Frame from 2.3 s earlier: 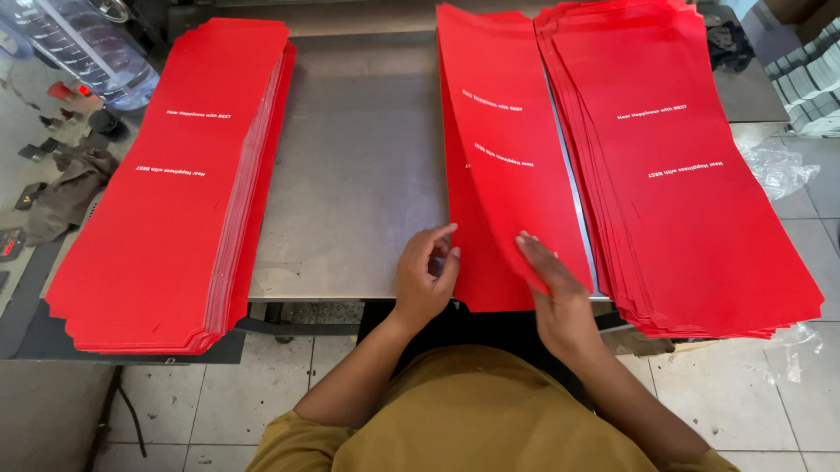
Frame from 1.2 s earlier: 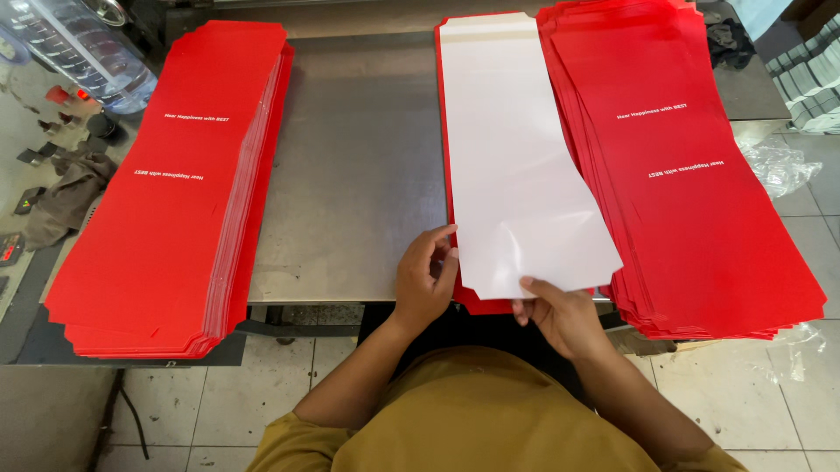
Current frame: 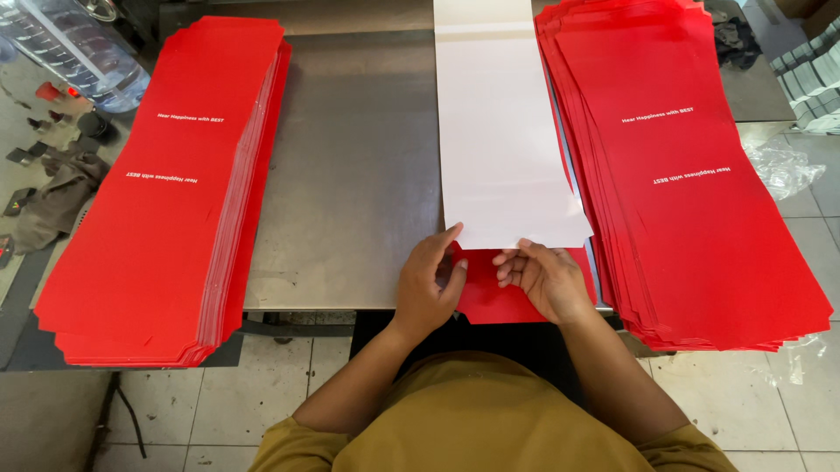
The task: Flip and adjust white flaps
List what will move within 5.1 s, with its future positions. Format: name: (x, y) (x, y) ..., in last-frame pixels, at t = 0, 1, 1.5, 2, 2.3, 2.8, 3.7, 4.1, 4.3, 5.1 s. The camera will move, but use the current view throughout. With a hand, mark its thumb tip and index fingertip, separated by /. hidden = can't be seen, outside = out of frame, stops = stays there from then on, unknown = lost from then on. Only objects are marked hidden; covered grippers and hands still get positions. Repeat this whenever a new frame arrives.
red and white printed sheet: (499, 115) (510, 110) (506, 109) (502, 109) (499, 109) (498, 109) (502, 106) (506, 108) (511, 103) (500, 104)

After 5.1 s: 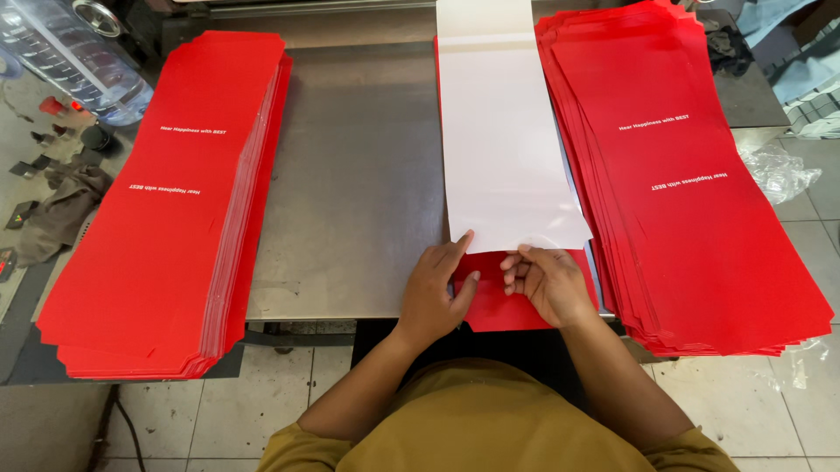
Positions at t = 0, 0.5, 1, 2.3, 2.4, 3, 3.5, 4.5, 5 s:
red and white printed sheet: (501, 118) (502, 106) (495, 99) (495, 99) (495, 99) (495, 99) (495, 99) hidden hidden
red and white printed sheet: (495, 298) (495, 298) (495, 298) (504, 177) (504, 175) (505, 167) (511, 171) (508, 181) (515, 156)
left hand: (475, 273)/(471, 233) (477, 272)/(468, 227) (472, 270)/(471, 234) (490, 289)/(485, 273) (488, 288)/(483, 276) (514, 338)/(506, 302) (530, 341)/(516, 291) (467, 309)/(499, 279) (473, 283)/(484, 248)
right hand: (525, 246)/(506, 256) (526, 240)/(509, 247) (540, 246)/(524, 236) (513, 311)/(500, 276) (514, 312)/(496, 270) (508, 292)/(496, 260) (518, 291)/(505, 258) (530, 306)/(520, 307) (539, 273)/(530, 277)

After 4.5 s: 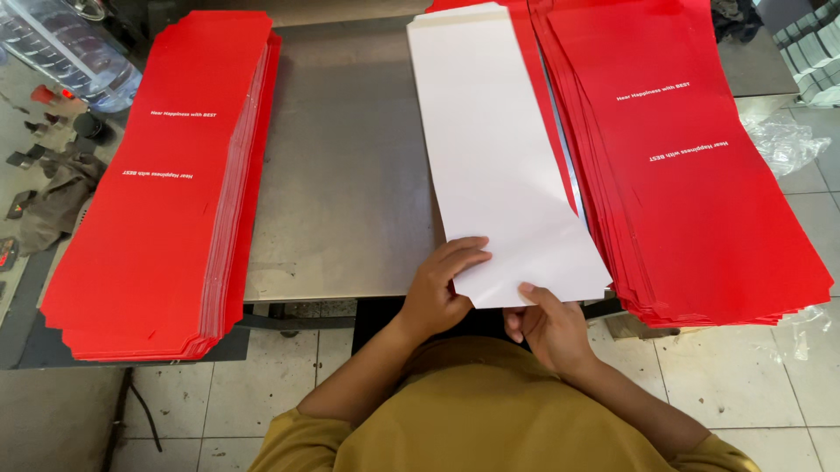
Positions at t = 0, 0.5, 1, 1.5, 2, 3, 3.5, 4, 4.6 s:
red and white printed sheet: (493, 155) (501, 129) (492, 114) (492, 108) stops
left hand: (458, 287)/(490, 256) (464, 260)/(474, 225) (459, 244)/(475, 231) (467, 245)/(475, 229) (473, 244)/(478, 232) stops
right hand: (522, 282)/(512, 284) (532, 250)/(523, 254) (504, 283)/(516, 266) (521, 237)/(506, 232) (523, 243)/(505, 236) (517, 243)/(514, 243) stops

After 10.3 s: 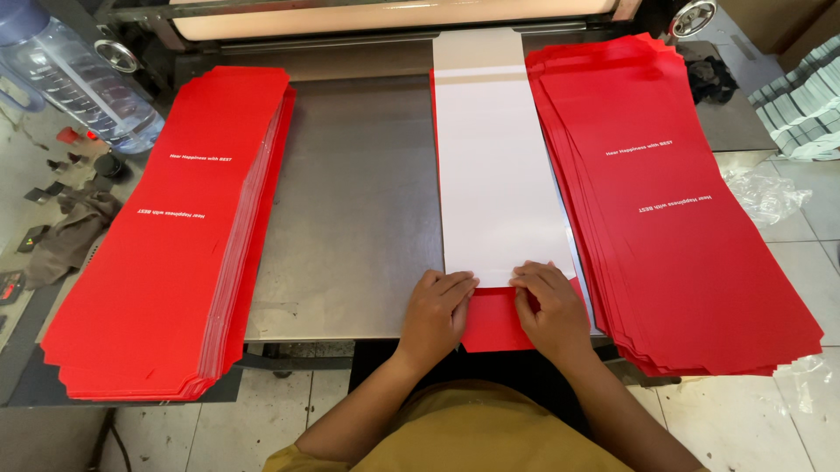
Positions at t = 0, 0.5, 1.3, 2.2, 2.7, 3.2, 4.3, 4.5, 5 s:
red and white printed sheet: (493, 152) (493, 153) (491, 152) (488, 147) (489, 143) (482, 87) stops

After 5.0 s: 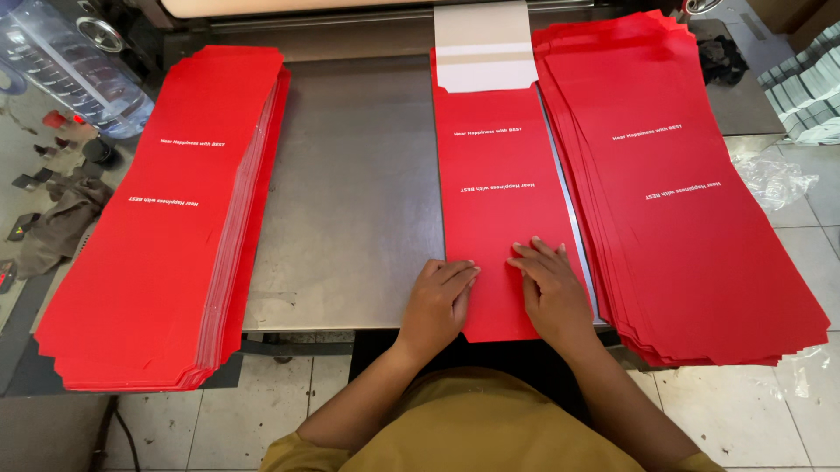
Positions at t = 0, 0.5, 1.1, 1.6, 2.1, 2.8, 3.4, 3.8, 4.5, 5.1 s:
left hand: (473, 278)/(484, 270) (446, 280)/(468, 263) (443, 271)/(461, 256) (478, 307)/(458, 307) (484, 303)/(471, 290) (479, 298)/(474, 288) (481, 308)/(479, 303) (503, 323)/(485, 294) (498, 330)/(476, 305) (498, 331)/(477, 306)
right hand: (525, 271)/(507, 262) (548, 262)/(531, 251) (497, 348)/(496, 309) (509, 318)/(526, 304) (507, 318)/(550, 300) (508, 330)/(516, 296) (527, 296)/(524, 292) (513, 314)/(515, 302) (506, 336)/(502, 300) (508, 335)/(502, 300)

